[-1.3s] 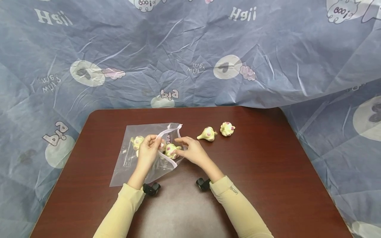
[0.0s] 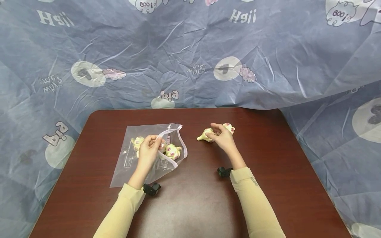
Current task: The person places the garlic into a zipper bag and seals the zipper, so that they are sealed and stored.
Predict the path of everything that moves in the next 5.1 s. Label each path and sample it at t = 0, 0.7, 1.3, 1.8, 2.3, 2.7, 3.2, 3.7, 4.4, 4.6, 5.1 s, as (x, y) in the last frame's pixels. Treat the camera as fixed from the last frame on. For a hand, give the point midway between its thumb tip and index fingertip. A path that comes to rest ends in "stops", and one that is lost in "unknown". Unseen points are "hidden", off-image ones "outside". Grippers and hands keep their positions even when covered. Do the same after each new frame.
long-stemmed garlic bulb: (208, 135) (208, 135) (207, 135) (200, 137) (191, 144) (188, 149) (183, 153) (177, 154) (172, 157) stops
right hand: (213, 129) (211, 132) (210, 132) (203, 134) (194, 143) (190, 148) (185, 152) (179, 153) (178, 151) (184, 147) (213, 134)

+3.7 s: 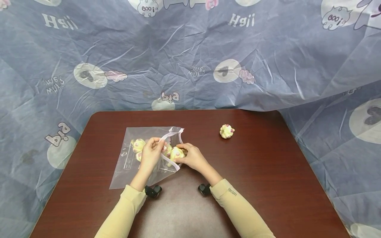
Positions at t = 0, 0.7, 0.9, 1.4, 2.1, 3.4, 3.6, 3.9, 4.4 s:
long-stemmed garlic bulb: (177, 155) (170, 157) (172, 150) stops
round garlic bulb: (226, 132) (226, 132) (226, 132) (226, 132) (226, 132) (224, 134) (224, 134) (215, 136) (192, 142)
right hand: (179, 153) (178, 151) (184, 148) (213, 135) (234, 127) (228, 132) (226, 132) (218, 134) (194, 142)

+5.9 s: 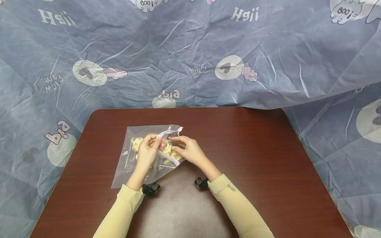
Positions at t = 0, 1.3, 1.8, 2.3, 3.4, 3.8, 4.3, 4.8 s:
clear zipper bag: (148, 155) (148, 154) (148, 154) (148, 153) (150, 153) (152, 155) (155, 160) (158, 163)
long-stemmed garlic bulb: (167, 150) (167, 150) (167, 150) (158, 151) hidden hidden hidden hidden
round garlic bulb: (177, 153) (175, 153) (175, 153) (174, 150) (167, 155) (168, 158) (169, 160) (171, 163)
left hand: (165, 138) (164, 138) (163, 137) (162, 137) (172, 143) (179, 150) (188, 162) (192, 167)
right hand: (176, 144) (189, 150) (189, 152) (187, 147) (181, 146) (185, 151) (189, 159) (194, 163)

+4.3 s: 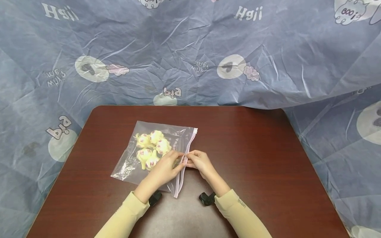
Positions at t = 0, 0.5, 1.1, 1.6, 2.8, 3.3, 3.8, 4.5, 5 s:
clear zipper bag: (156, 157) (159, 160) (159, 160) (161, 161) stops
round garlic bulb: (170, 158) (171, 160) hidden hidden (177, 171) stops
left hand: (189, 160) (193, 165) (192, 159) (201, 136) (209, 140) stops
right hand: (190, 156) (195, 161) (197, 156) (198, 156) (202, 162) (210, 147) (209, 144) (200, 166) (189, 193)

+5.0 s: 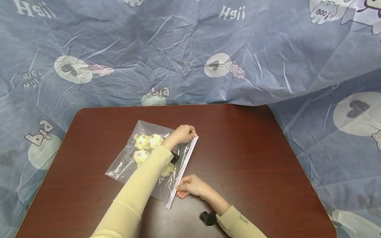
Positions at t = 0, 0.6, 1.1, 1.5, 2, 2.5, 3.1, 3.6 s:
clear zipper bag: (154, 163) (155, 162) (158, 162) (159, 161) (170, 158) (175, 154) (179, 152) (180, 149)
round garlic bulb: (167, 170) (167, 170) (171, 169) (172, 169) (183, 160) (190, 155) (193, 153) (194, 149)
left hand: (199, 137) (201, 137) (204, 137) (205, 133) (180, 131) (149, 137) (153, 146) (156, 143)
right hand: (180, 192) (175, 206) (190, 171) (192, 166) (204, 155) (210, 149) (214, 145) (216, 141)

